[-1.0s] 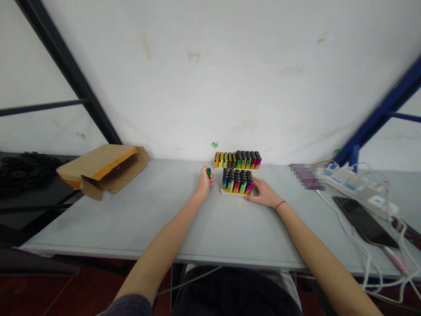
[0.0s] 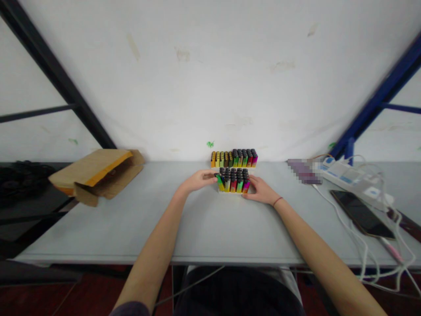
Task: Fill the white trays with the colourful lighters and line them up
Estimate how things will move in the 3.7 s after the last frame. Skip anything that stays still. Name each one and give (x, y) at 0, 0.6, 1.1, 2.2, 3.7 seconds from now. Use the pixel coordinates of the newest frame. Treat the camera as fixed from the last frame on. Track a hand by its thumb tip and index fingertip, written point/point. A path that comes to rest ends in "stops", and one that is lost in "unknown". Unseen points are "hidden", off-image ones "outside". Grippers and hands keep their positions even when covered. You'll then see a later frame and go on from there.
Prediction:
white lighter tray: (234, 185) (234, 185) (233, 185) (277, 177) (267, 162)
left hand: (221, 181)/(220, 178) (221, 185)/(218, 182) (219, 186)/(217, 180) (216, 181)/(213, 185) (222, 184)/(222, 178)
right hand: (242, 194)/(241, 178) (240, 196)/(240, 177) (240, 196)/(240, 177) (277, 187)/(280, 178) (248, 178)/(250, 176)

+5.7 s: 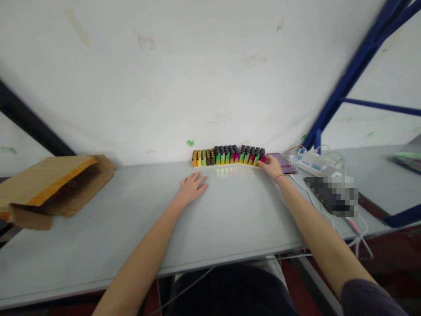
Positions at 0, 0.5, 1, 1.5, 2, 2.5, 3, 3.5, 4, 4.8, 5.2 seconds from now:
white lighter tray: hidden hidden (241, 188) (219, 194) stops
bunch of purple, green and blue lighters: hidden hidden (228, 184) (199, 186) (200, 187) (197, 186) (183, 168) (186, 170) (183, 169) (186, 167) (185, 164)
left hand: (205, 184)/(206, 178) (205, 184)/(206, 177) (224, 200)/(218, 171) (208, 197)/(207, 180) (207, 192)/(204, 181) (206, 189)/(201, 182) (187, 170)/(180, 169) (182, 166)/(179, 165) (191, 179)/(184, 166) (192, 171)/(190, 163) (189, 170)/(192, 165)

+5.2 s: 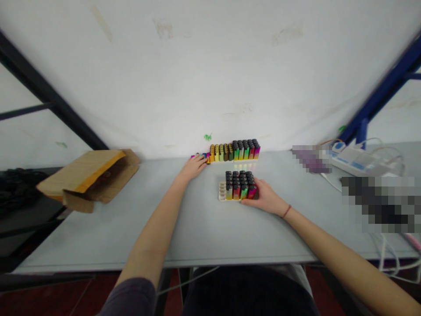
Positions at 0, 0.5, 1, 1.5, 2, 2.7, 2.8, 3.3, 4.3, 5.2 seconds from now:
bunch of red, gold, green and blue lighters: hidden hidden (229, 186) (229, 183) (226, 183) (222, 179) (213, 174) (207, 174) (204, 175) (201, 172)
left hand: (205, 165)/(208, 160) (200, 164)/(202, 160) (192, 165)/(194, 161) (235, 198)/(231, 168) (233, 190)/(230, 173) (224, 175)/(218, 164) (216, 170)/(211, 162) (207, 171)/(200, 166) (216, 183)/(210, 168) (201, 178)/(200, 172)

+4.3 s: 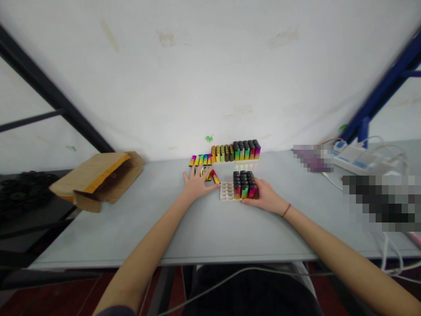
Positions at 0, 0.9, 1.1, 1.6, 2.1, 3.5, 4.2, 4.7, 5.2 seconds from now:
bunch of pink, red and blue lighters: hidden hidden hidden hidden (237, 184) (232, 180) (210, 176) (209, 188) (206, 189)
left hand: (218, 183)/(212, 168) (203, 179)/(202, 173) (203, 178)/(201, 170) (198, 173)/(196, 166) (196, 163)/(196, 160) (238, 185)/(235, 173) (214, 172)/(211, 170) (212, 184)/(203, 182) (207, 190)/(203, 186)

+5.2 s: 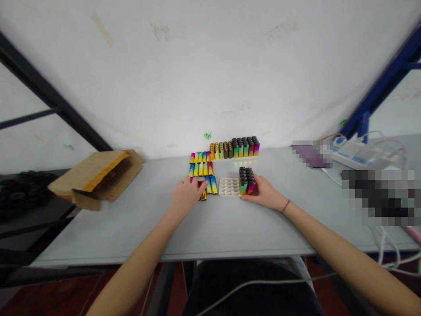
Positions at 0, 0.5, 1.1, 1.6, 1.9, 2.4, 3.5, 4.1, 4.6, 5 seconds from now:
bunch of purple, green and blue lighters: hidden hidden (243, 181) (243, 179) (238, 176) (239, 177) (202, 153) (203, 155) (203, 154) (202, 152)
left hand: (206, 187)/(202, 184) (209, 193)/(204, 181) (211, 191)/(214, 185) (249, 195)/(246, 170) (244, 189)/(242, 168) (245, 184)/(242, 172) (205, 154)/(203, 155) (203, 150)/(198, 152) (202, 151)/(201, 152) (207, 171)/(204, 176)

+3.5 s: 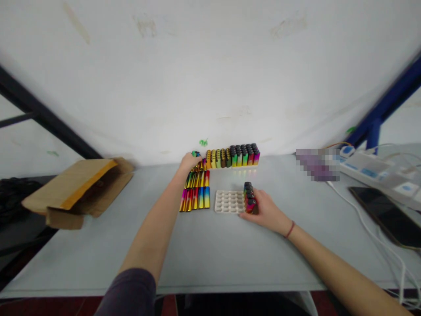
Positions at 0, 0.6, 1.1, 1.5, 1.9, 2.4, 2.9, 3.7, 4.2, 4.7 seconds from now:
green and gold lighter: hidden (198, 187) (198, 187) (198, 187) (197, 188) (186, 161) (187, 166) stops
left hand: (201, 161)/(199, 162) (199, 157)/(194, 158) (198, 158)/(197, 158) (203, 182)/(199, 186) (198, 195)/(198, 196) (189, 164)/(185, 166) (193, 169)/(190, 166) (256, 202)/(255, 185) (256, 202)/(254, 182) (256, 200)/(249, 183)
right hand: (241, 213)/(241, 190) (241, 216)/(241, 191) (241, 216)/(241, 191) (241, 216)/(241, 192) (243, 216)/(243, 193) (242, 217)/(243, 192) (242, 217)/(243, 191) (249, 212)/(249, 185) unknown

